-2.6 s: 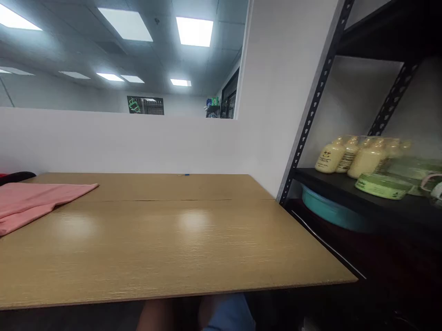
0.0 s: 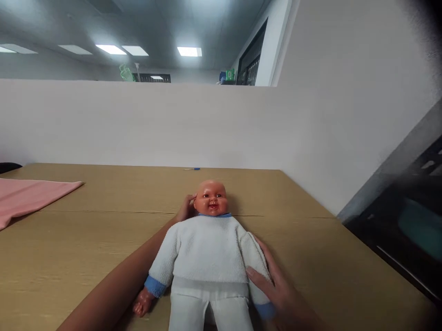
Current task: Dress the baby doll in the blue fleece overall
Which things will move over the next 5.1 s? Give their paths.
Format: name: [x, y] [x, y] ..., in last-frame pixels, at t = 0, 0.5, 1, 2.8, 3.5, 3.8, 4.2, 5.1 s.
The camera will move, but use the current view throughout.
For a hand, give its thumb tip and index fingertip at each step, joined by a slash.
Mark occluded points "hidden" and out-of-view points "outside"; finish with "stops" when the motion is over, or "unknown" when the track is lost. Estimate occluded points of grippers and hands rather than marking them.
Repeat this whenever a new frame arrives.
baby doll in white outfit: [210, 274] [211, 249] [210, 250] [210, 260] stops
left hand: [198, 194]/[215, 196] [202, 190]/[213, 194] [206, 201]/[204, 189] unknown
right hand: [249, 263]/[249, 235] [251, 264]/[251, 237] [251, 268]/[251, 239] outside outside outside unknown

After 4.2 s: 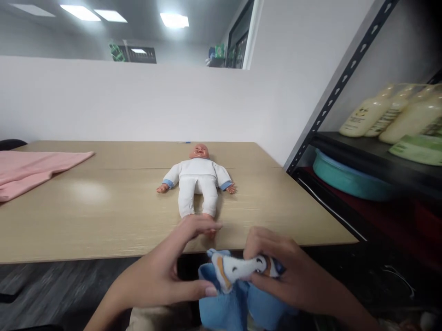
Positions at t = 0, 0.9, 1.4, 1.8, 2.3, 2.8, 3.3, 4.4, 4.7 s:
blue fleece overall: [242, 292] [195, 166] [206, 169] [207, 168] [207, 169] [205, 168] [209, 194] [205, 200] [200, 211]
left hand: [212, 290]/[218, 230] [194, 132]/[195, 134] [198, 145]/[202, 146] [194, 151]/[202, 155] [195, 162]/[199, 167] unknown
right hand: [248, 270]/[251, 268] [216, 158]/[212, 154] [212, 172]/[201, 162] [210, 173]/[199, 171] [213, 172]/[200, 175] [219, 168]/[200, 169] [209, 181]/[209, 178] [200, 192]/[205, 197] [194, 205]/[198, 204]

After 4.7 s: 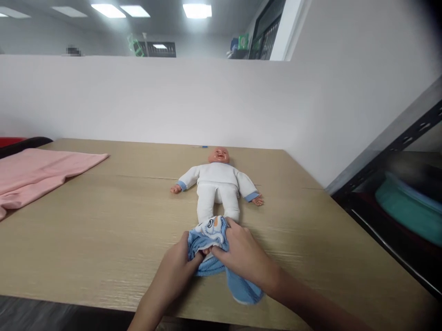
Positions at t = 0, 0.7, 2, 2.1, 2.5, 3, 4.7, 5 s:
blue fleece overall: [218, 253] [225, 234] [243, 243] [242, 241] [238, 243] [233, 241] [246, 254] [245, 263]
left hand: [200, 249]/[197, 244] [198, 232]/[203, 225] [240, 216]/[240, 213] [238, 228]/[240, 224] [232, 232]/[229, 238] [231, 235]/[244, 236] [240, 245]/[237, 235] [233, 262]/[228, 242]
right hand: [210, 244]/[215, 241] [220, 235]/[217, 223] [259, 238]/[246, 234] [257, 223]/[244, 224] [268, 255]/[239, 239] [256, 250]/[228, 235] unknown

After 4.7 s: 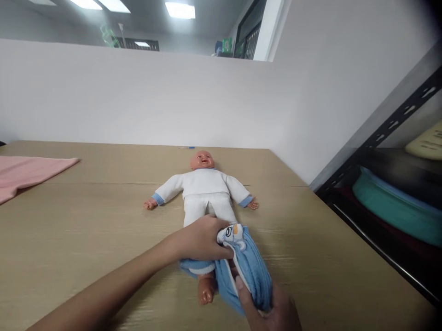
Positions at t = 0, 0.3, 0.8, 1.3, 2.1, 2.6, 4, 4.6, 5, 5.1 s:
blue fleece overall: [238, 263] [237, 272] [230, 254] [222, 249] [214, 233] [211, 232] [210, 222] [208, 226] stops
left hand: [231, 254]/[228, 243] [225, 274]/[218, 250] [227, 255]/[231, 245] [218, 261]/[220, 235] [192, 220]/[189, 219] [186, 213]/[188, 213] [185, 194]/[186, 198] [185, 196]/[182, 202] [181, 192]/[182, 197] [179, 191]/[181, 195]

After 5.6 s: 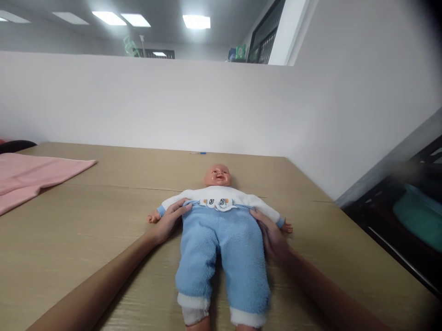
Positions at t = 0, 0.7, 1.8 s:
right hand: [250, 208]/[245, 211] [246, 210]/[245, 209] [236, 194]/[238, 189]

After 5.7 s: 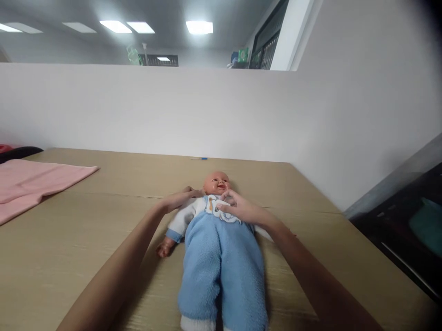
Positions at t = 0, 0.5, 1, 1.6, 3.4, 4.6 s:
left hand: [204, 192]/[199, 197] [203, 199]/[201, 200] [248, 213]/[245, 209] [248, 208]/[244, 208] [226, 197]/[229, 193] [231, 198]/[232, 197]
right hand: [215, 206]/[222, 201] [257, 222]/[256, 213] [276, 228]/[282, 213] [249, 222]/[246, 225] [237, 210]/[242, 199] [249, 228]/[254, 236]

